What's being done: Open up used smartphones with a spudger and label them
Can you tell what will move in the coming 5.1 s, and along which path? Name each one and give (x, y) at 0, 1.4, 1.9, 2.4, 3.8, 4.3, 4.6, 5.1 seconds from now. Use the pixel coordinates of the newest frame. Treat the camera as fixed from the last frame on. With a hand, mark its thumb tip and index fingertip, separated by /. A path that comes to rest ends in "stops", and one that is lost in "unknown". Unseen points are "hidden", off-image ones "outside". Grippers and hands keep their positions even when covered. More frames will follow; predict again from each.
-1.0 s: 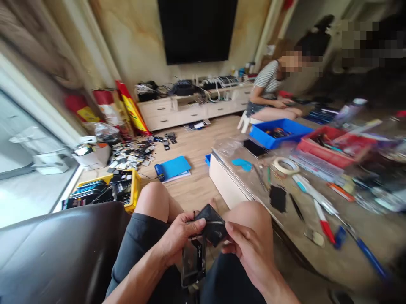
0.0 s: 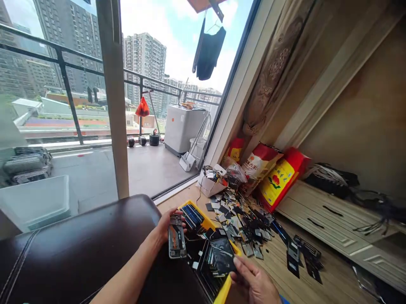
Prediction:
opened silver smartphone: (177, 237) (171, 217) outside hidden hidden hidden hidden hidden
left hand: (179, 208)/(182, 213) (171, 199)/(174, 198) unknown
right hand: (225, 254)/(227, 253) (220, 210)/(220, 212) unknown

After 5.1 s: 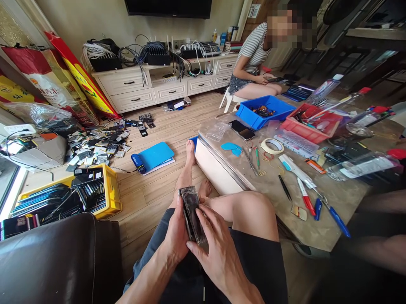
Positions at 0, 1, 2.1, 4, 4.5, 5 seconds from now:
opened silver smartphone: (192, 218) (190, 212) (192, 212) (218, 209) (220, 212) (221, 213)
left hand: (182, 195)/(203, 200) (175, 191)/(203, 193) (178, 190)/(205, 195) (209, 226)/(209, 205) (211, 225)/(207, 200) (215, 224)/(209, 202)
right hand: (193, 238)/(196, 209) (203, 227)/(205, 229) (204, 227)/(206, 224) (232, 206)/(219, 208) (230, 211)/(218, 208) (231, 212)/(220, 209)

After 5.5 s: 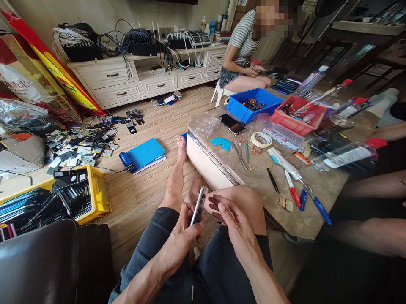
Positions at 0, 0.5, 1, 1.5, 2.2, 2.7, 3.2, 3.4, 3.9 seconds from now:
opened silver smartphone: (197, 208) (201, 224) (202, 216) (203, 203) (203, 201) (198, 229) (202, 233) (199, 232) (203, 243)
cracked black back cover: hidden (201, 224) (202, 216) hidden hidden (198, 230) (202, 234) (199, 233) (203, 243)
thin rubber band: hidden hidden hidden (264, 156) (262, 176) (218, 225) (217, 224) (215, 226) (220, 225)
left hand: (204, 222)/(201, 215) (204, 224)/(217, 226) (207, 209)/(215, 227) (210, 211)/(210, 214) (201, 212)/(206, 200) (193, 167)/(204, 164) (192, 151)/(199, 151) (193, 169)/(204, 168) (204, 247)/(211, 226)
right hand: (220, 203)/(211, 197) (207, 203)/(205, 207) (236, 173)/(228, 177) (262, 157)/(264, 157) (262, 162)/(262, 169) (221, 210)/(222, 220) (216, 221)/(215, 227) (216, 221)/(214, 227) (235, 210)/(224, 215)

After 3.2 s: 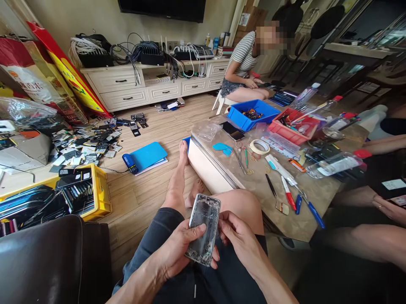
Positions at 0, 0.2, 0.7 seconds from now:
opened silver smartphone: (204, 230) (201, 229) (206, 238)
left hand: (196, 154)/(202, 154) (197, 170)/(207, 170) (207, 240)/(212, 223)
right hand: (218, 217)/(216, 224) (218, 218)/(215, 224) (235, 208)/(225, 212)

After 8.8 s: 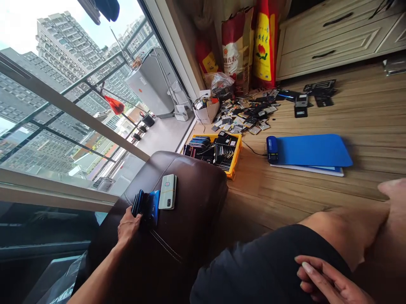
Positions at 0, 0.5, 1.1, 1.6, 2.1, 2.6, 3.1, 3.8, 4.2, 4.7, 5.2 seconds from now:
blue smartphone with round camera: (154, 208) (154, 204) (178, 206) outside outside outside outside outside outside outside outside
stack of dark smartphones: (139, 205) (137, 215) (137, 215) hidden hidden hidden hidden hidden hidden hidden hidden
left hand: (139, 213)/(133, 207) (154, 215)/(148, 207) (169, 218)/(179, 209) (362, 255)/(370, 233) (345, 232)/outside (364, 243)/outside outside outside outside outside outside

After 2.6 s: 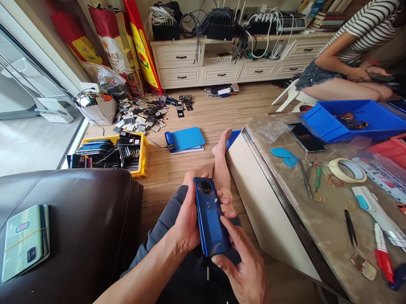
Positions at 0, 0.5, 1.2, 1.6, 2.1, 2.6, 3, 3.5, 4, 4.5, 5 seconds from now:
blue smartphone with round camera: (211, 216) (218, 219) (214, 216) (214, 218) (215, 216) (212, 223) (210, 228) (200, 226) (196, 214) stops
left hand: (192, 179)/(222, 190) (213, 192)/(217, 197) (223, 210)/(211, 173) (220, 217)/(214, 176) (227, 235)/(218, 184) (220, 240)/(217, 193) (218, 241)/(218, 200) (200, 218)/(204, 190) (194, 202)/(213, 197) (193, 199)/(212, 196) (193, 199)/(212, 197)
right hand: (215, 258)/(221, 218) (230, 259)/(225, 221) (220, 251)/(222, 219) (220, 255)/(223, 220) (222, 237)/(215, 215) (219, 243)/(216, 217) (221, 245)/(217, 234) (215, 232)/(214, 215) (209, 242)/(203, 216) (211, 241)/(203, 220) (210, 242)/(202, 221)

